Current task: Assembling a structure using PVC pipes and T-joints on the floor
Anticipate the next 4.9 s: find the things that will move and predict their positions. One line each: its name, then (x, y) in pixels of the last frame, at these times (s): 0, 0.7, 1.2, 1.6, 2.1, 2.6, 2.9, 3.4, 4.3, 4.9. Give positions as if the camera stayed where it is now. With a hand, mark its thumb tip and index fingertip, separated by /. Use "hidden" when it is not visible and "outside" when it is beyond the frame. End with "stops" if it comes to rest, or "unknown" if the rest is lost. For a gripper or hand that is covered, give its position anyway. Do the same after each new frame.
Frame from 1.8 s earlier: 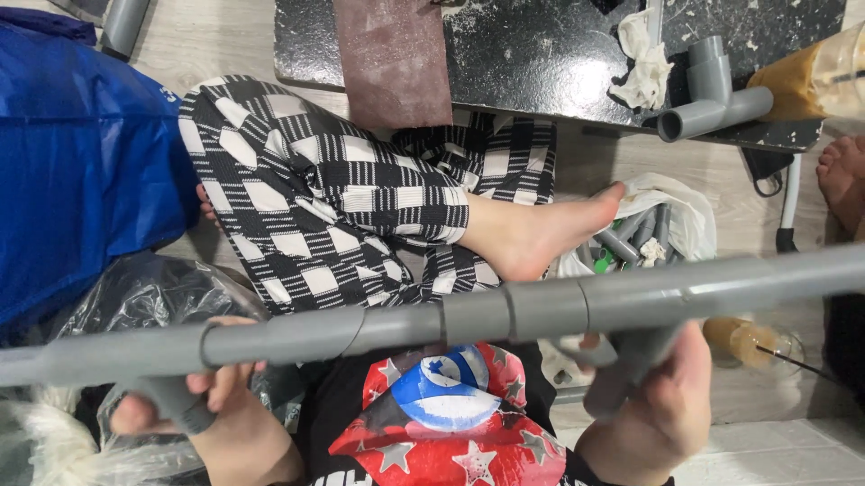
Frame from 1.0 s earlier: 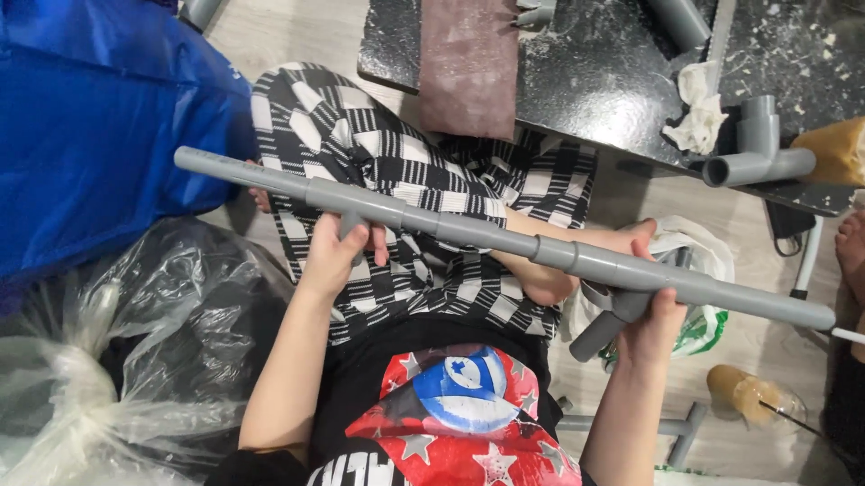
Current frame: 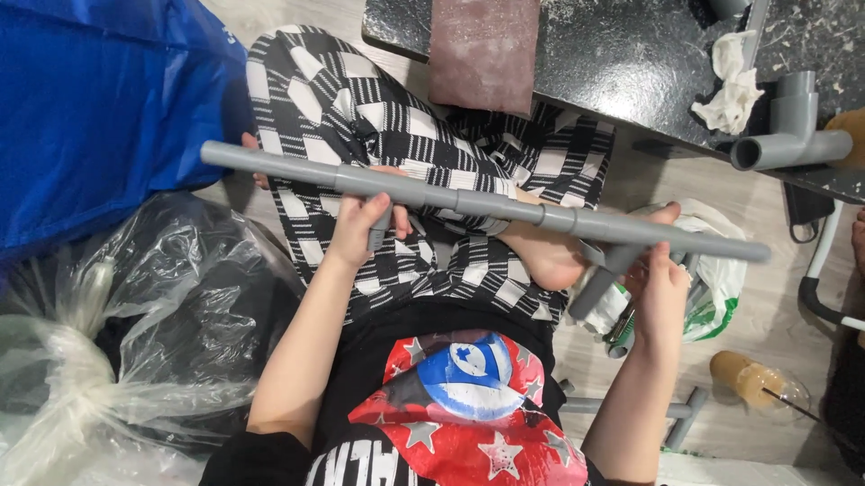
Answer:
grey PVC T-joint with short stem pipe: (629, 236) (623, 230) (624, 231) (625, 232) (621, 231) (622, 230) (622, 232) (611, 233) (631, 229) (632, 232)
straight grey PVC pipe: (716, 247) (716, 239) (715, 238) (716, 240) (714, 239) (717, 239) (713, 240) (698, 241) (718, 237) (718, 239)
short grey PVC pipe with collar: (545, 216) (516, 208) hidden hidden hidden hidden hidden hidden (512, 205) (511, 208)
short slant-cut grey PVC sleeve: (482, 204) (478, 203) (477, 204) (475, 205) (474, 203) (473, 203) (474, 205) (464, 205) (482, 203) (481, 203)
right hand: (668, 244)/(635, 254) (500, 221)/(507, 179) (487, 220)/(484, 188) (477, 223)/(472, 178) (474, 220)/(475, 181) (466, 217)/(469, 188) (469, 221)/(472, 193) (448, 215)/(456, 184) (499, 220)/(522, 200) (501, 224)/(524, 205)

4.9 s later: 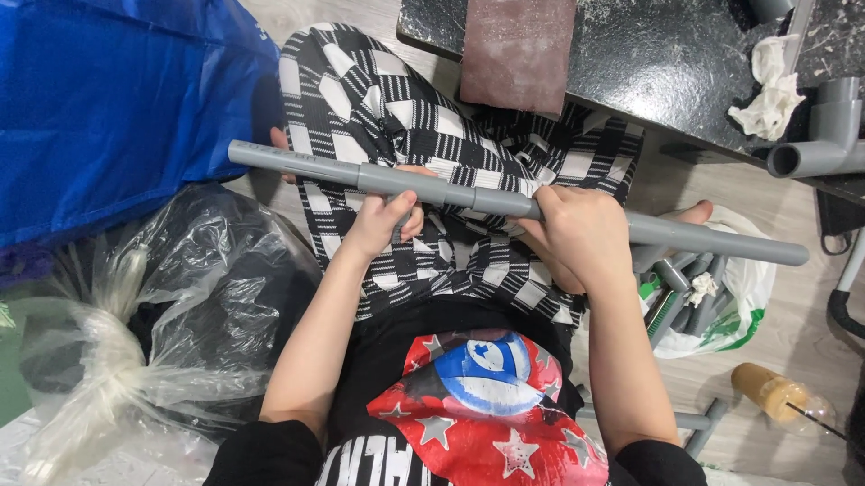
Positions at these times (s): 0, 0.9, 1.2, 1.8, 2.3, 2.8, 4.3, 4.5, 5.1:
grey PVC T-joint with short stem pipe: (658, 236) (665, 233) (667, 233) (656, 233) (658, 231) (648, 235) (655, 225) (654, 219) (646, 225)
straight grey PVC pipe: (750, 247) (771, 246) (773, 246) (755, 245) (765, 246) (762, 249) (763, 240) (761, 237) (774, 240)
short grey PVC pipe with collar: (532, 208) hidden hidden (520, 203) (569, 209) (565, 213) (565, 206) stops
slant-cut grey PVC ring: hidden (619, 251) (621, 251) (619, 251) (614, 248) (606, 250) (605, 243) (581, 253) (708, 19)
left hand: (411, 190)/(429, 173) (409, 190)/(429, 172) (410, 190)/(430, 171) (409, 192)/(429, 172) (389, 186)/(423, 167) (364, 185)/(410, 163) (367, 169)/(411, 159) stops
right hand: (521, 224)/(545, 206) (506, 213)/(509, 177) (505, 214)/(510, 177) (502, 213)/(513, 178) (682, 294)/(655, 295) (795, 257)/(754, 238) (598, 245)/(619, 240) (586, 251)/(594, 256) (684, 144)/(732, 117)

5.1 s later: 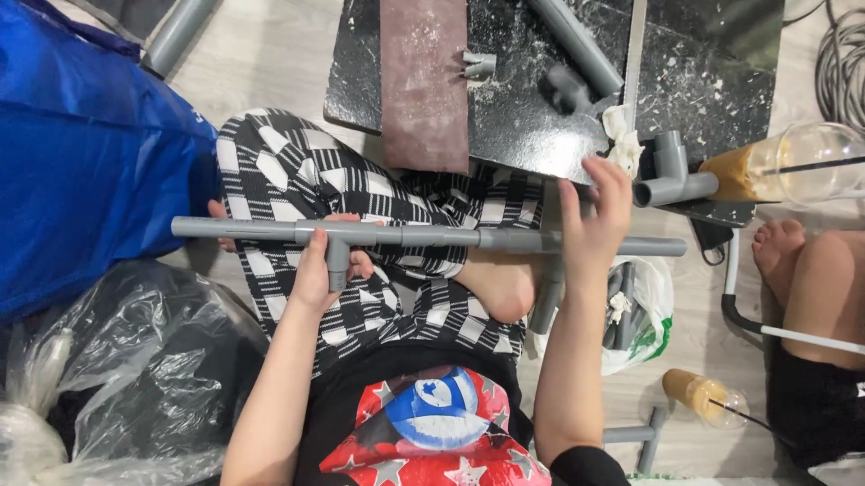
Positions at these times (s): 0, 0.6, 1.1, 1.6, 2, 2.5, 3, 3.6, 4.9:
long grey PVC pipe with T-joint: (335, 234) (334, 250) (354, 252) (357, 260) (416, 122) (454, 59) (424, 110) (463, 256) (459, 262)
grey PVC T-joint with short stem pipe: (553, 247) (564, 260) (603, 317) (635, 342) (637, 358) (653, 374) (673, 362) (641, 361) (616, 337)
straight grey PVC pipe: (645, 246) (645, 258) (730, 332) (751, 359) (754, 388) (772, 413) (774, 398) (682, 337) (715, 323)
short grey PVC pipe with collar: (487, 239) (490, 254) (505, 305) (513, 320) (539, 329) (552, 338) (558, 312) (603, 378) (552, 340)
slant-cut grey PVC ring: (565, 89) (567, 69) stops
short slant-cut grey PVC sleeve: (426, 236) (428, 251) (433, 270) (447, 278) (503, 143) (550, 107) (527, 79) stops
left hand: (312, 225)/(352, 214) (314, 249)/(353, 233) (332, 239)/(365, 237) (343, 252)/(377, 247) (405, 106)/(435, 110) (472, 53)/(478, 60) (416, 111)/(428, 79) (446, 262)/(489, 248) (340, 198)/(359, 228)
right hand: (563, 180)/(589, 157) (647, 252)/(630, 247) (747, 340)/(734, 343) (800, 360)/(778, 363) (823, 395)/(796, 388) (836, 420)/(801, 414) (842, 409)/(815, 402) (625, 348)/(647, 295) (662, 311)/(660, 306)

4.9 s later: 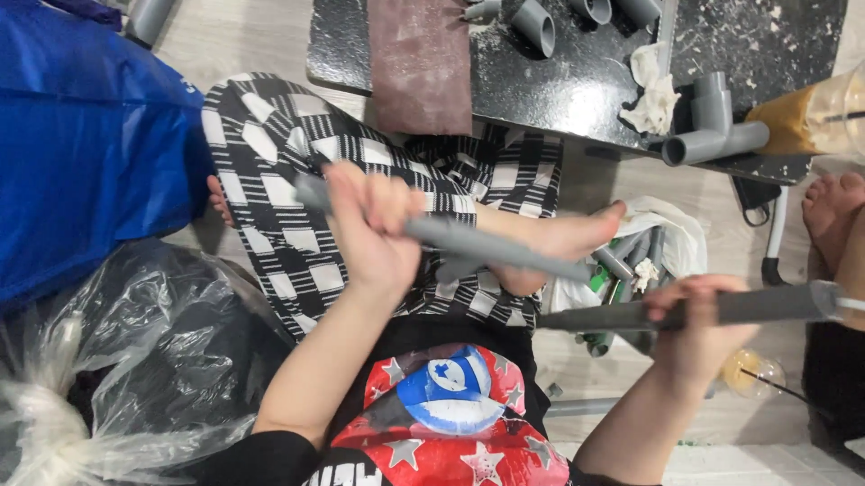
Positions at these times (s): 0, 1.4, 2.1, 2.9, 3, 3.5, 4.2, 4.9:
long grey PVC pipe with T-joint: (466, 243) (506, 56) stops
grey PVC T-joint with short stem pipe: (642, 317) (674, 351) (627, 332) (546, 323) (545, 331) (519, 344) (536, 296) (509, 251)
straight grey PVC pipe: (757, 305) (827, 385) (780, 311) (674, 302) (673, 309) (650, 321) (697, 272) (662, 285)
short grey PVC pipe with collar: (570, 320) (566, 321) (451, 294) (519, 314) (523, 318) (513, 309) (460, 300) (469, 298)
left hand: (335, 173)/(358, 206) (530, 298)/(528, 297) (447, 316)/(439, 291) (517, 355)/(511, 291) (524, 355)/(518, 285) (504, 377)/(517, 303) (455, 310)/(505, 259) (484, 293)/(511, 282)
right hand: (696, 291)/(693, 285) outside/(860, 377) (816, 307)/(796, 326) (631, 290)/(624, 315) (636, 295)/(616, 307) (651, 323)/(644, 332) (772, 249)/(742, 269) (708, 278)/(686, 297)

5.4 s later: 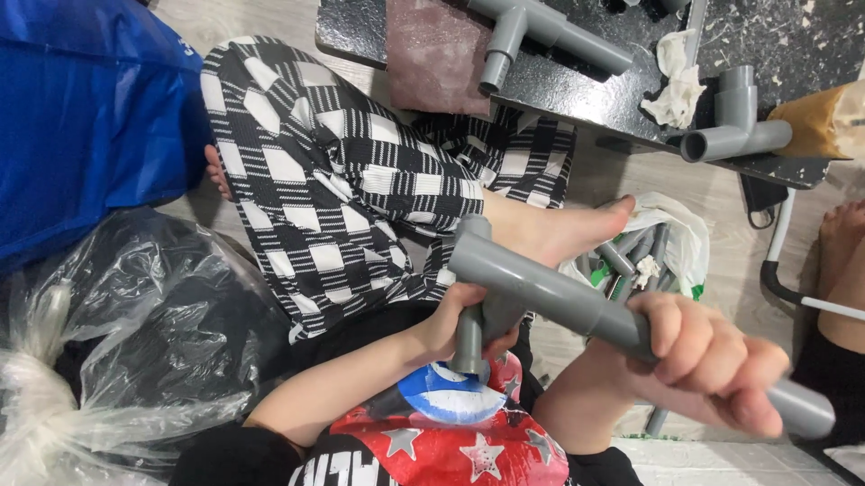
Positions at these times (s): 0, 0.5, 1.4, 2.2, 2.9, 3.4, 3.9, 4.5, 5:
grey PVC T-joint with short stem pipe: (516, 281) (538, 302) (491, 270) (537, 290) (509, 259) (495, 231) (509, 227) (494, 230) (495, 235)
straight grey PVC pipe: (703, 360) (662, 408) (653, 383) (643, 414) (706, 356) (557, 331) (637, 335) (672, 339) (671, 312)
short grey PVC pipe with collar: (469, 317) (475, 349) (431, 294) (472, 309) (439, 287) (438, 276) (549, 297) (629, 278) (609, 258)
left hand: (486, 284)/(513, 321) (501, 308)/(526, 362) (452, 313)/(486, 300) (484, 303)/(508, 342) (459, 289)/(485, 301) (466, 271)/(476, 257) (448, 270)/(492, 269) (469, 273)/(487, 242) (462, 272)/(502, 269)
right hand: (765, 404)/(727, 394) (727, 472)/outside (759, 468)/(708, 443) (665, 460)/(671, 478) (851, 434)/(820, 393) (506, 346)/(526, 310) (603, 344)/(612, 311) (650, 299)/(658, 297) (668, 278)/(684, 251)

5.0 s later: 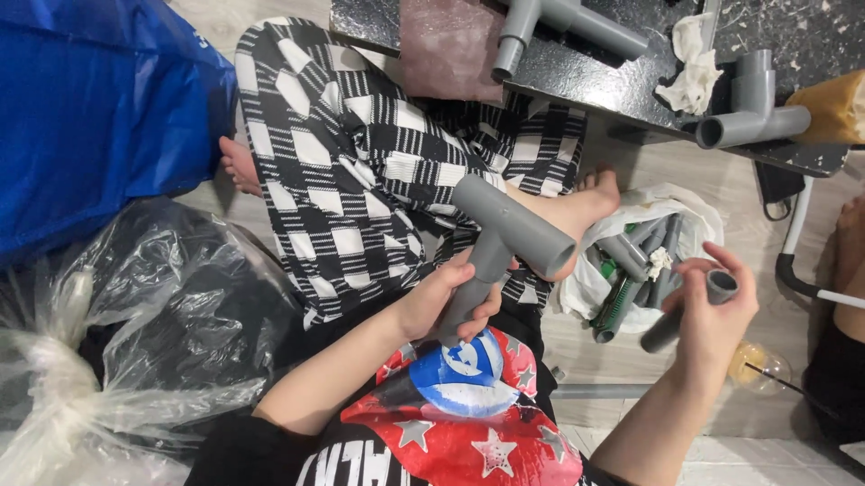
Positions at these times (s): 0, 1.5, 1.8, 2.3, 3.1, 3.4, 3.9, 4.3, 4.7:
grey PVC T-joint with short stem pipe: (508, 229) (393, 217) (403, 222) (403, 205) (441, 206) (491, 224) (501, 267) (527, 282) (534, 287)
straight grey PVC pipe: (687, 311) (662, 335) (672, 322) (551, 318) (546, 300) (646, 314) (650, 298) hidden hidden
left hand: (473, 266)/(515, 264) (434, 247)/(440, 218) (457, 262)/(449, 223) (452, 258)/(450, 214) (483, 257)/(477, 220) (483, 280)/(487, 253) (472, 307)/(487, 278) (482, 299)/(510, 251) (477, 295)/(509, 262)
right hand: (685, 276)/(702, 248) (744, 367)/(696, 326) (776, 368)/(696, 314) (513, 336)/(521, 283) (521, 313)/(531, 275) (626, 263)/(655, 254) (649, 270)/(676, 263) (603, 255)/(610, 217) (549, 331)/(553, 239)

